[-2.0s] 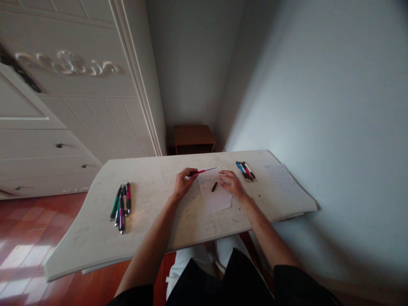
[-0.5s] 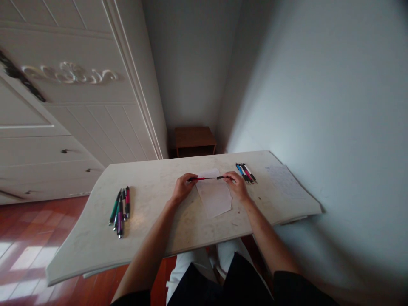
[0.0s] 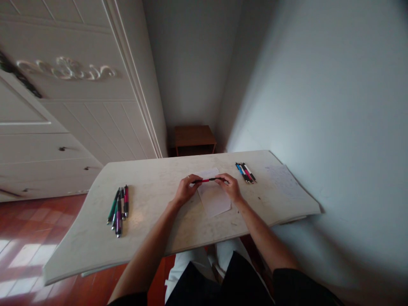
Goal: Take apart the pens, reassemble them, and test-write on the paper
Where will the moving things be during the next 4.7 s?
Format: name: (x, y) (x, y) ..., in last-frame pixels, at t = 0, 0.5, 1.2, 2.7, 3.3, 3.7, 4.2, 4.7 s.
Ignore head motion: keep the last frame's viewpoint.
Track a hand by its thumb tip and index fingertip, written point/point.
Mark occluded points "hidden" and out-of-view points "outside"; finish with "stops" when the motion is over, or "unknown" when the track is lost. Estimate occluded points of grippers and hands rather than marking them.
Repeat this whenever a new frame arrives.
left hand: (201, 182)/(202, 180) (203, 183)/(202, 180) (201, 177)/(201, 178) (201, 176)/(201, 177) (200, 175)/(201, 176) (199, 174)/(199, 172) (201, 177)/(200, 173) (201, 179)/(200, 177)

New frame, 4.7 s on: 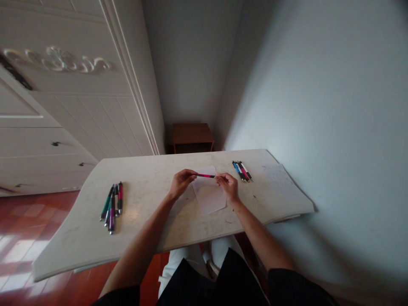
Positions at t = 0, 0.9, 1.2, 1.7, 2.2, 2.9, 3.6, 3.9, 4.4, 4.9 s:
pink pen barrel: (203, 175) (203, 176) (202, 176) (202, 175) (203, 177) (197, 168) (195, 168) (194, 168) (195, 171) (197, 173)
black pen grip section: (213, 177) (213, 176) (213, 176) (214, 177) (215, 177) (208, 167) (205, 167) (204, 168) (205, 171) (208, 174)
left hand: (197, 176)/(196, 174) (198, 176)/(197, 172) (197, 175)/(197, 176) (198, 177)/(196, 172) (199, 179)/(197, 176) (191, 171)/(190, 170) (188, 169)/(188, 170) (188, 169)/(187, 170) (189, 171)/(189, 171) (191, 172)/(190, 172)
right hand: (216, 177)/(216, 178) (216, 177)/(216, 178) (215, 178)/(216, 177) (214, 178)/(216, 177) (215, 177)/(216, 177) (222, 173)/(222, 166) (216, 179)/(215, 179) (214, 181)/(213, 181) (221, 174)/(219, 173) (218, 177)/(217, 175)

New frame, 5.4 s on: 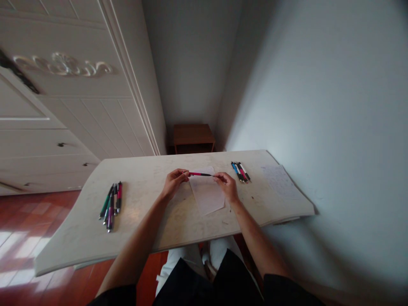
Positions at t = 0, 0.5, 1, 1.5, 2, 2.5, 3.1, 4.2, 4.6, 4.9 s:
left hand: (188, 174)/(188, 173) (191, 177)/(191, 172) (189, 172)/(192, 173) (189, 176)/(191, 179) (193, 178)/(193, 171) (194, 180)/(193, 174) (194, 179)/(194, 177) (196, 182)/(196, 182) (196, 182)/(195, 177) (196, 181)/(195, 176)
right hand: (215, 178)/(214, 176) (214, 178)/(213, 180) (216, 176)/(217, 176) (216, 177)/(215, 177) (217, 176)/(215, 178) (217, 175)/(216, 177) (216, 177)/(216, 177) (218, 178)/(217, 178) (216, 177)/(215, 182) (216, 178)/(216, 186)

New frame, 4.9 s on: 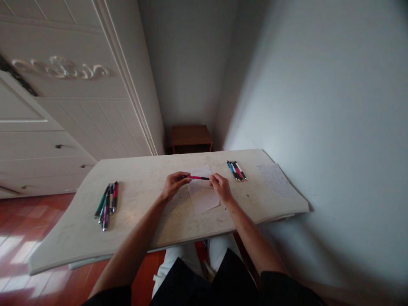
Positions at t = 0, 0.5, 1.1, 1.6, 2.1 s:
pink pen barrel: (195, 178) (184, 173) (171, 183) (172, 179) (194, 181)
black pen grip section: (205, 178) (193, 176) (176, 192) (180, 187) (196, 191)
small silver pen tip: (204, 178) (198, 178) (179, 198) (183, 191) (199, 197)
left hand: (191, 180)/(190, 175) (178, 168)/(180, 169) (169, 169)/(170, 168) (168, 167)/(172, 166) (191, 169)/(192, 167)
right hand: (210, 176)/(211, 184) (216, 173)/(210, 182) (215, 173)/(210, 183) (213, 174)/(209, 184) (197, 180)/(194, 179)

